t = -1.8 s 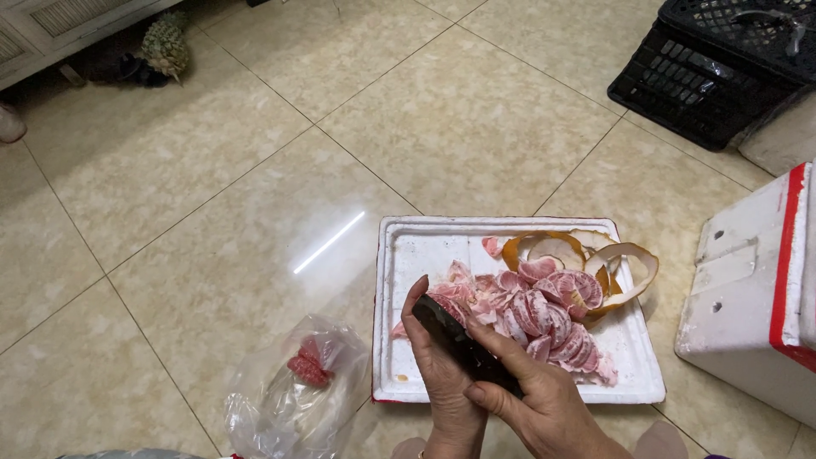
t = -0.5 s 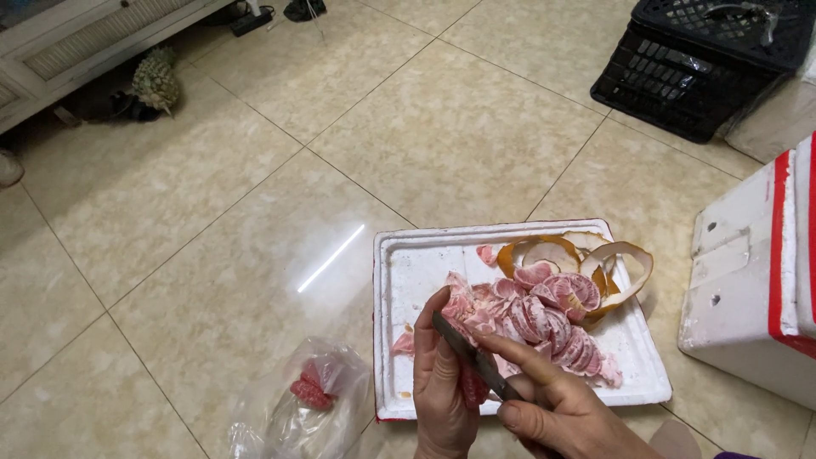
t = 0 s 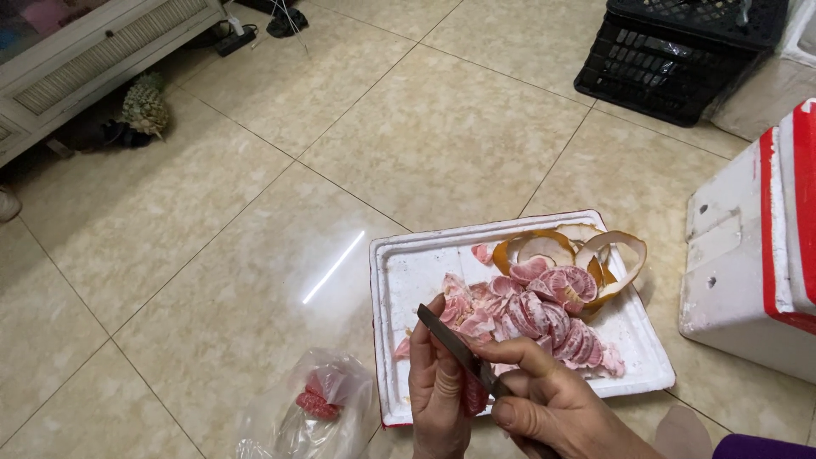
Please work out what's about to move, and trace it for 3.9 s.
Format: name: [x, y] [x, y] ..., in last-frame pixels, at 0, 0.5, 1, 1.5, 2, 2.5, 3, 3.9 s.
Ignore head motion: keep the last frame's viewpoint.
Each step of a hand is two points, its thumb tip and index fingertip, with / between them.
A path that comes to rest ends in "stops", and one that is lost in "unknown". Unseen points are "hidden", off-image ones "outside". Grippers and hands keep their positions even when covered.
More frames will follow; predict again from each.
dark-bladed kitchen knife: [485, 374] [570, 346] [517, 359] [479, 368] [535, 372] [560, 301] [536, 333] [528, 352]
peeled red pomelo segment: [473, 386] [448, 369] [392, 361] [416, 355] [139, 412] [319, 424] [316, 422] [310, 421]
left hand: [449, 355]/[439, 304] [428, 341]/[430, 293] [370, 334]/[381, 319] [385, 332]/[390, 311] [54, 438]/[77, 410] [304, 409]/[299, 415] [297, 414]/[293, 416] [299, 423]/[297, 413]
right hand: [497, 406]/[475, 356] [560, 341]/[540, 298] [485, 343]/[488, 314] [450, 372]/[457, 291] [495, 344]/[498, 289] [566, 330]/[551, 295] [545, 359]/[538, 327] [515, 371]/[517, 331]

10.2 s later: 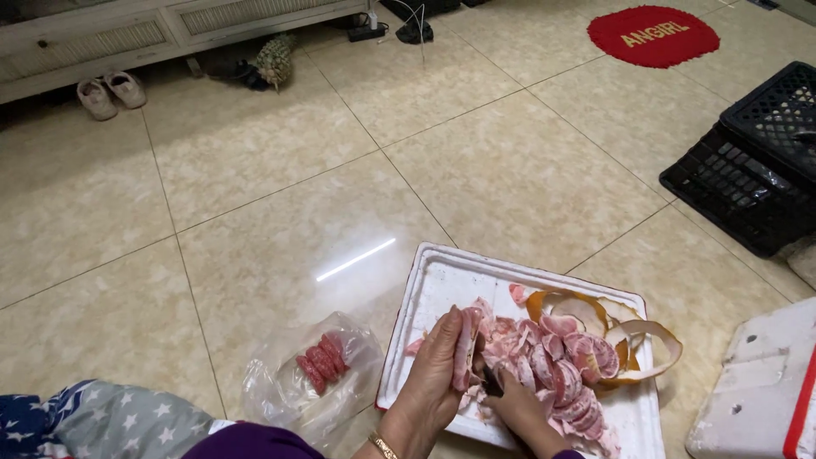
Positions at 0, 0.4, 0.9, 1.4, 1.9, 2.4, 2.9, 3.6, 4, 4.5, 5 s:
dark-bladed kitchen knife: [493, 385] [523, 428] stops
pink pomelo segment with membrane: [467, 347] [478, 351] [486, 361] [480, 357] [480, 357] [475, 358] [499, 358] [461, 337] [464, 339] [452, 334] [466, 350]
left hand: [457, 309]/[474, 325] [466, 308]/[485, 322] [474, 319]/[491, 335] [466, 317]/[482, 328] [467, 319]/[475, 328] [460, 314]/[474, 338] [502, 337]/[503, 323] [449, 312]/[465, 295] [459, 322]/[460, 297] [435, 318]/[442, 289] [448, 311]/[464, 307]
right hand: [483, 398]/[497, 371] [489, 353]/[488, 340] [496, 363]/[503, 360] [486, 375]/[494, 350] [484, 379]/[495, 349] [495, 352]/[493, 338] [513, 347]/[503, 344] [500, 370]/[494, 374] [477, 369]/[475, 367] [462, 368]/[474, 370] [507, 358]/[506, 364]

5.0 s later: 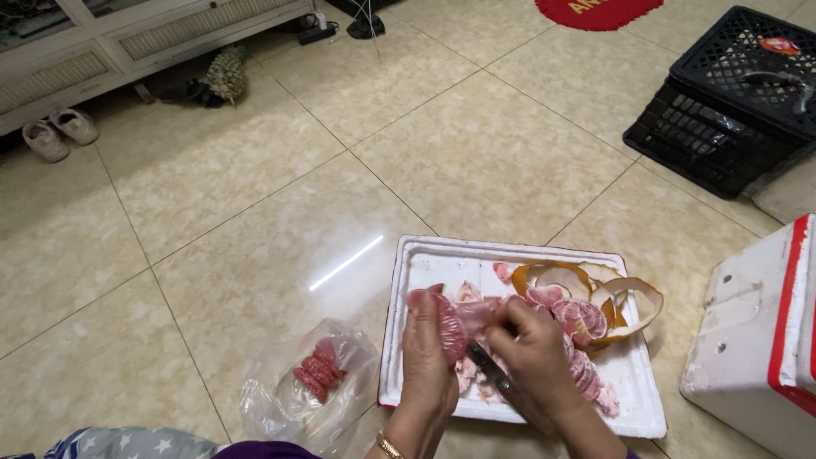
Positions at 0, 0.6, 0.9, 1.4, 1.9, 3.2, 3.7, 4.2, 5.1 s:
pink pomelo segment with membrane: [446, 328] [456, 328] [477, 310] [474, 325] [478, 329] [480, 327] [471, 323] [484, 327] [471, 323]
left hand: [422, 293]/[439, 286] [437, 295]/[449, 287] [458, 304]/[440, 296] [459, 305]/[459, 292] [461, 312]/[458, 301] [474, 318]/[478, 297] [477, 325]/[466, 298] [487, 329]/[483, 301] [471, 313]/[476, 299]
right hand: [488, 329]/[488, 335] [497, 310]/[507, 319] [489, 324]/[495, 284] [504, 311]/[501, 304] [506, 310]/[503, 308] [506, 324]/[503, 314] [506, 322]/[503, 314] [511, 326]/[510, 322] [475, 338]/[485, 343]

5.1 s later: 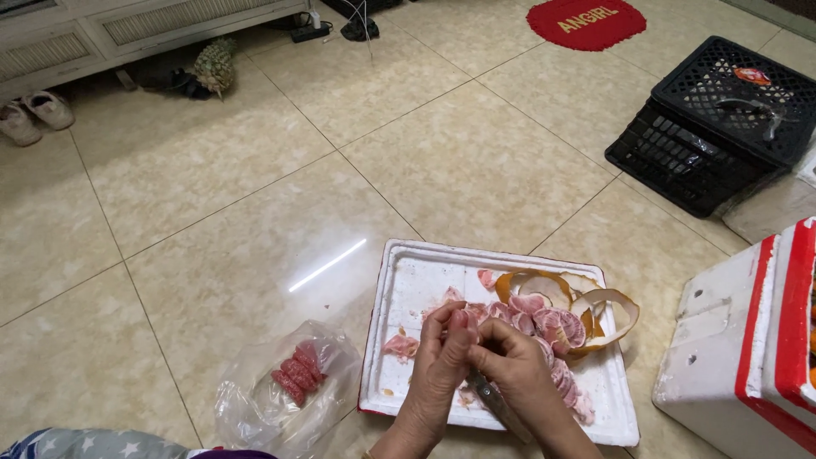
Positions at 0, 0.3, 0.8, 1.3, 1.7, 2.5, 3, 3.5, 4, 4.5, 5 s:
pink pomelo segment with membrane: [459, 331] [467, 344] [464, 355] [439, 335] [443, 338] [442, 335] [450, 334] [428, 333] [423, 324] [437, 324] [442, 328]
left hand: [461, 321]/[465, 307] [464, 323]/[475, 315] [451, 321]/[476, 332] [422, 308]/[437, 294] [445, 311]/[445, 299] [442, 310]/[448, 313] [459, 310]/[462, 295] [414, 297]/[443, 297] [376, 294]/[413, 284] [406, 302]/[430, 288] [404, 300]/[441, 290]
right hand: [463, 347]/[473, 351] [478, 342]/[478, 352] [486, 344]/[489, 352] [472, 346]/[459, 351] [465, 351]/[467, 350] [500, 322]/[504, 287] [470, 327]/[460, 325] [479, 335]/[510, 294] [481, 404]/[481, 362] [444, 326]/[450, 320] [458, 321]/[458, 317]

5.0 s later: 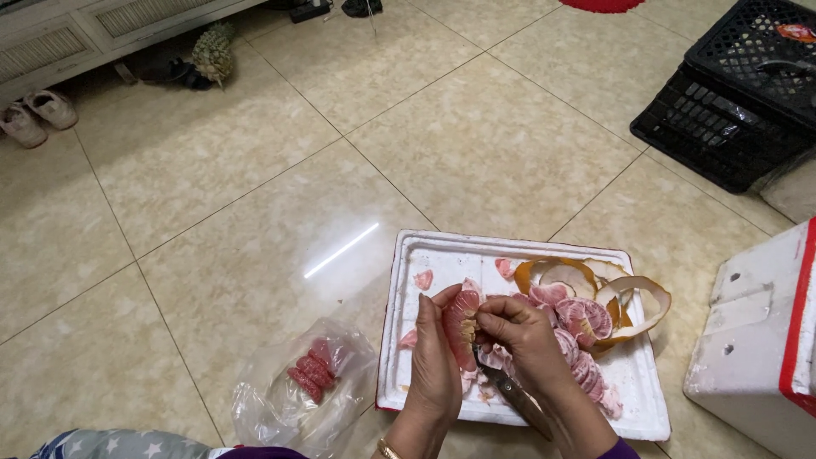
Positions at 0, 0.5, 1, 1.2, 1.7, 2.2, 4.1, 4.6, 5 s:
left hand: [420, 301]/[459, 287] [463, 315]/[454, 293] [471, 322]/[457, 301] [468, 320]/[456, 302] [470, 321]/[464, 302] [459, 312]/[453, 295] unknown
right hand: [478, 319]/[478, 314] [476, 318]/[484, 320] [482, 318]/[490, 321] [481, 323]/[488, 310] [481, 324]/[485, 311] [475, 331]/[478, 325] [385, 285]/[385, 285] [352, 299]/[352, 300] [401, 263]/[398, 261]

